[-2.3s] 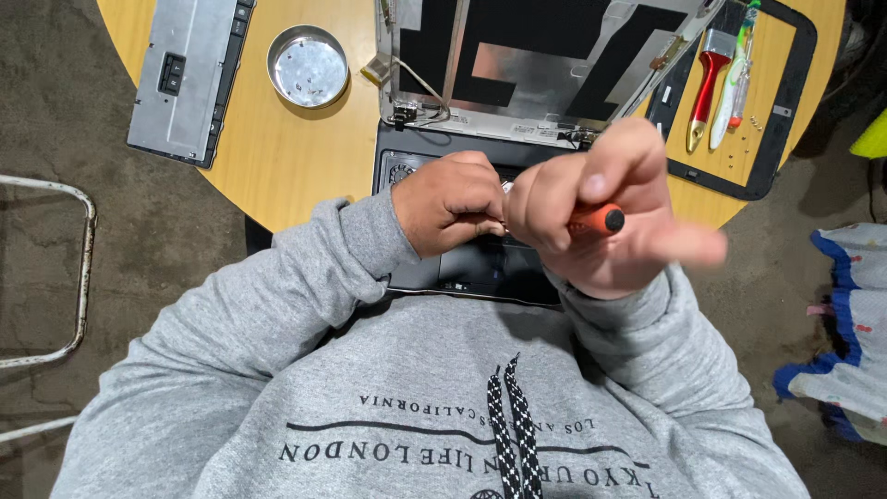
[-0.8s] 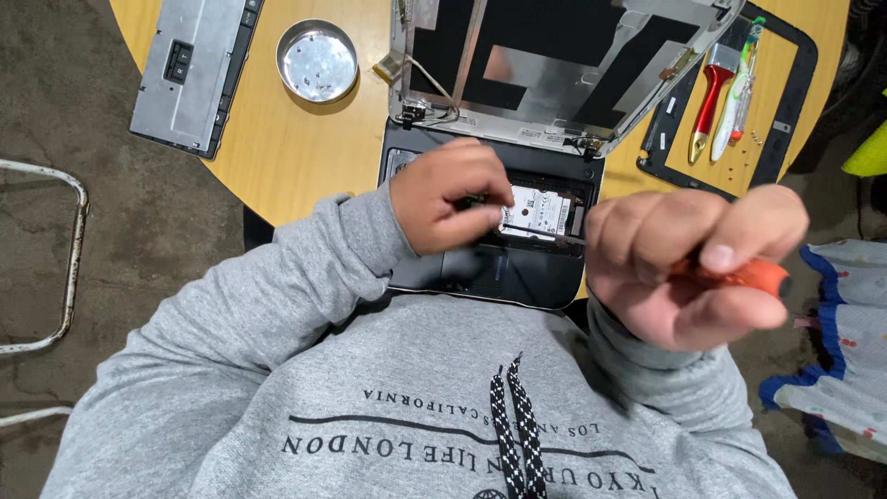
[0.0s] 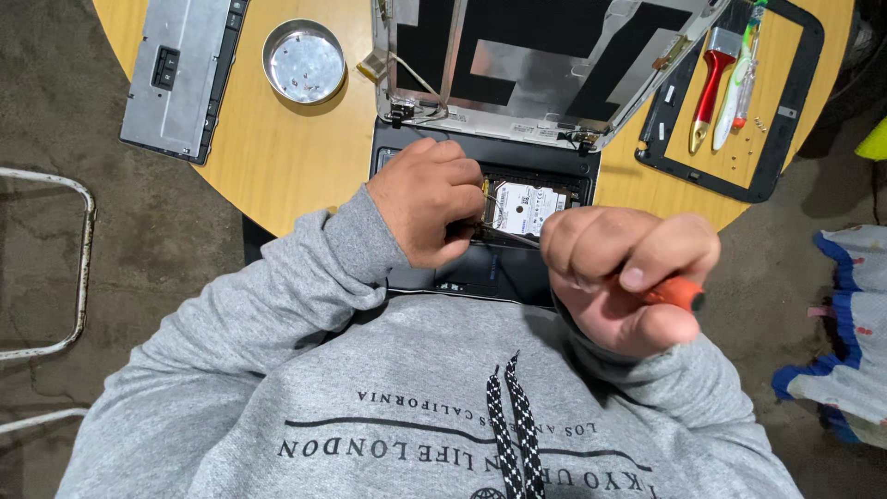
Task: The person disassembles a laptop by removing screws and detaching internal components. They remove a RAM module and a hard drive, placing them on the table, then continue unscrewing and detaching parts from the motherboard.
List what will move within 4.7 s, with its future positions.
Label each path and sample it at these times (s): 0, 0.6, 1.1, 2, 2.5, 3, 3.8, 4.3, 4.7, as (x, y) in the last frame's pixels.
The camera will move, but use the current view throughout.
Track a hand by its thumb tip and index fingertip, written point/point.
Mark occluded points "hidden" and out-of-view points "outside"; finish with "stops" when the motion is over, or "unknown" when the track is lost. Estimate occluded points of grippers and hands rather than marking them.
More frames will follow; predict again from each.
orange-handled screwdriver: (610, 273) (626, 287) (733, 336) (731, 320) (625, 241) (598, 222) stops
left hand: (463, 235)/(467, 211) (487, 231)/(480, 215) (447, 184)/(445, 183) (301, 97)/(302, 96) (431, 216)/(431, 205) (438, 221)/(432, 206) (468, 227)/(467, 201) (469, 224)/(463, 203) (475, 222)/(467, 197)
right hand: (688, 332)/(643, 275) (720, 360)/(669, 292) (865, 396)/(776, 334) (762, 392)/(742, 358) (609, 303)/(605, 267) (582, 262)/(590, 240) (481, 223)/(487, 217) (480, 220)/(485, 213) (488, 220)/(496, 216)

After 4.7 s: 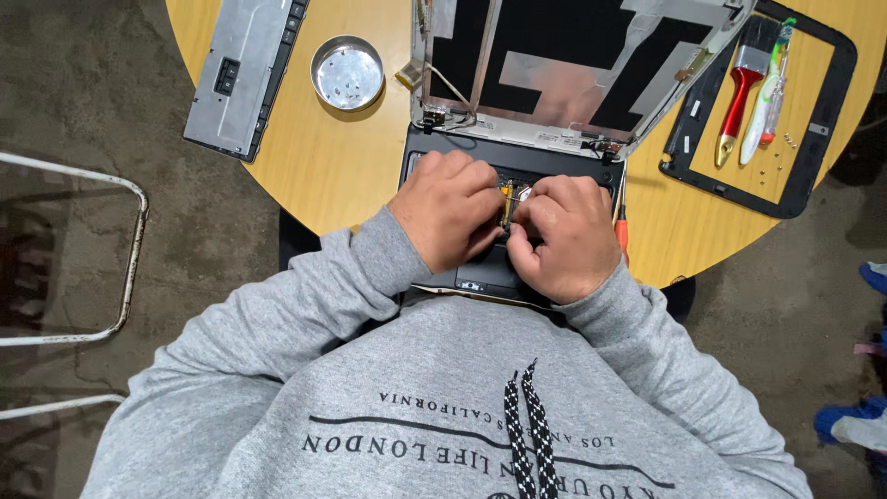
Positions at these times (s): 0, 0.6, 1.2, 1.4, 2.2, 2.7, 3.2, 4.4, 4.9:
small white-labelled wireless card: hidden hidden hidden hidden (352, 153) (347, 152) (347, 155) (241, 105) (234, 111)
left hand: (503, 227)/(495, 203) (504, 212)/(492, 207) (469, 233)/(467, 204) (468, 231)/(466, 201) (342, 156)/(343, 168) (342, 161)/(333, 149) (348, 158)/(337, 149) (247, 117)/(239, 111) (388, 200)/(379, 182)
right hand: (515, 226)/(522, 223) (514, 228)/(517, 220) (504, 236)/(504, 217) (502, 237)/(503, 218) (503, 241)/(505, 222) (502, 243)/(506, 225) stops

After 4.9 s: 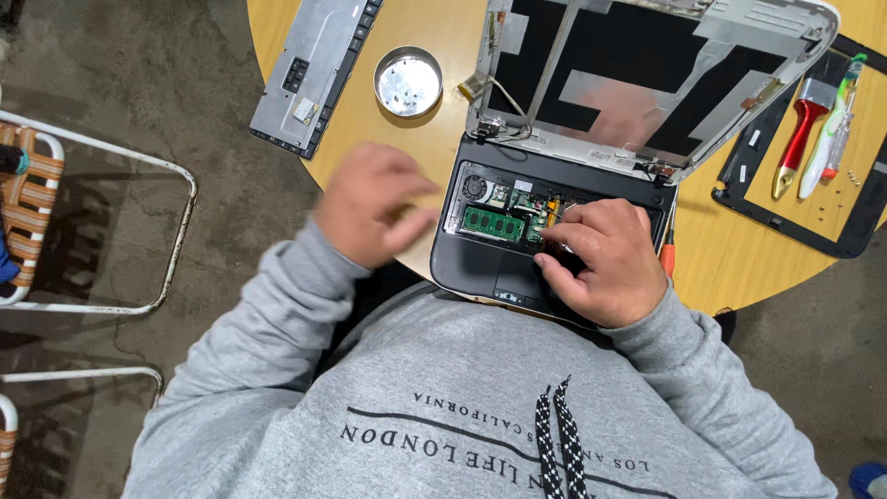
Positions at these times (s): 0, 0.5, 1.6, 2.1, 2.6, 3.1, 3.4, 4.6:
green RAM module: (492, 225) (492, 225) (492, 225) (493, 224) (493, 223) (509, 227) (511, 234) (428, 173)
left hand: (436, 202)/(429, 184) (468, 237)/(463, 221) (472, 231)/(466, 209) (473, 223)/(468, 199) (479, 204)/(471, 205) (485, 209)/(477, 214) (490, 217)/(480, 220) (429, 191)/(416, 168)
right hand: (539, 257)/(546, 238) (518, 254)/(523, 229) (506, 257)/(524, 231) (514, 254)/(524, 220) (525, 248)/(525, 221) (525, 250)/(531, 208) (526, 252)/(533, 214) (527, 259)/(531, 220)

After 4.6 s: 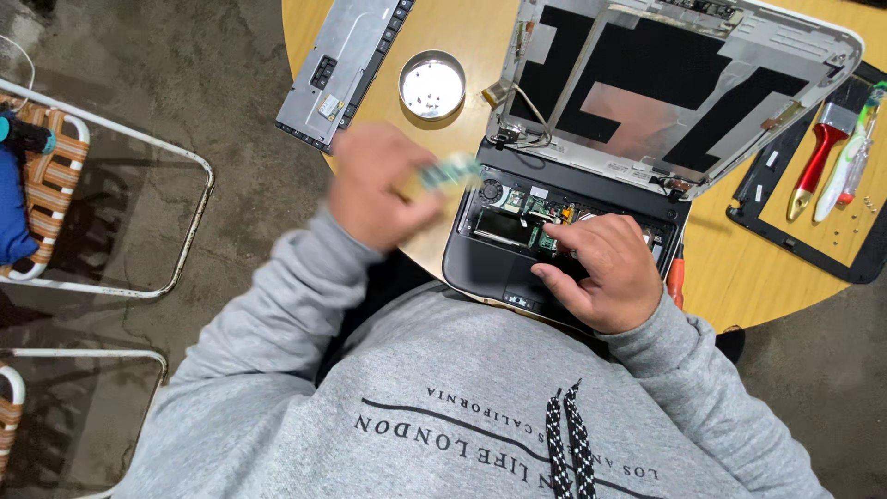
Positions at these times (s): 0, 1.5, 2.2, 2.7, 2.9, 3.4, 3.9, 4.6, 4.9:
green RAM module: (448, 173) (351, 71) stops
left hand: (448, 191)/(437, 167) (348, 94)/(329, 89) (336, 102)/(316, 91) (475, 248)/(468, 227) (490, 250)/(488, 228) (495, 248)/(493, 226) (548, 236)/(555, 206) (536, 236)/(535, 206) (533, 232)/(534, 209)
right hand: (540, 263)/(546, 225) (538, 268)/(545, 247) (537, 269)/(544, 248) (671, 292)/(681, 268) (689, 304)/(703, 287) (654, 294)/(672, 275) (657, 297)/(674, 276) (669, 298)/(665, 281) (651, 311)/(664, 286)

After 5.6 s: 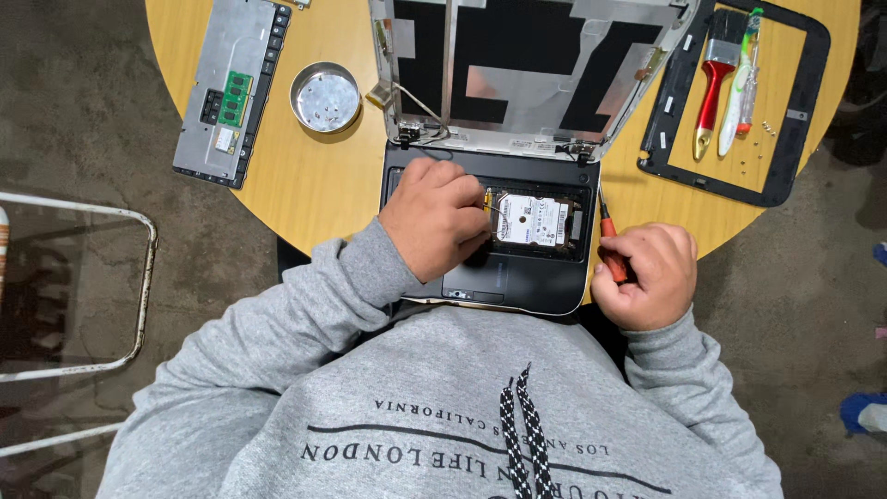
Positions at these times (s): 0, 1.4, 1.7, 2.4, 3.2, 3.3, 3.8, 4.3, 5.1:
orange-handled screwdriver: (608, 229) (662, 221) (745, 243) (709, 259) (692, 242) (692, 242) (691, 244) (691, 241) (687, 162)
left hand: (490, 231)/(482, 223) (430, 221)/(427, 216) stops
right hand: (596, 263)/(602, 245) (680, 246)/(695, 240) (801, 288)/(832, 267) (773, 305)/(827, 272) (751, 279)/(797, 248) (748, 281)/(793, 250) (747, 282)/(793, 251) (745, 277)/(796, 242) (757, 166)/(730, 156)

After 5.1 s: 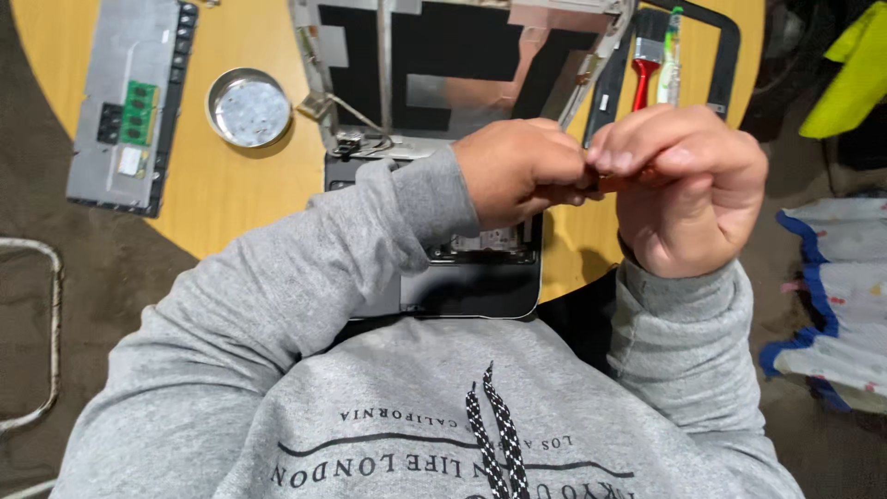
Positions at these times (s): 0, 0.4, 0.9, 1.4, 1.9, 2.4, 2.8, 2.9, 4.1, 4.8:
orange-handled screwdriver: (631, 175) (592, 182) (580, 175) (587, 167) (602, 167) (612, 165) (613, 166) (597, 169) (603, 172) (616, 182)
left hand: (586, 201)/(586, 197) (570, 192)/(571, 200) (576, 199)/(579, 196) (569, 193)/(569, 198) (558, 193)/(569, 192) (562, 192)/(561, 198) (555, 193)/(556, 197) (566, 198)/(566, 198) (562, 202)/(561, 201) (559, 201)/(564, 198)
right hand: (694, 177)/(669, 167) (712, 177)/(672, 204) (704, 115)/(644, 183) (690, 156)/(645, 141) (690, 170)/(644, 144) (706, 185)/(635, 145) (707, 160)/(610, 182) (686, 178)/(656, 145) (698, 179)/(648, 146) (718, 224)/(665, 138)

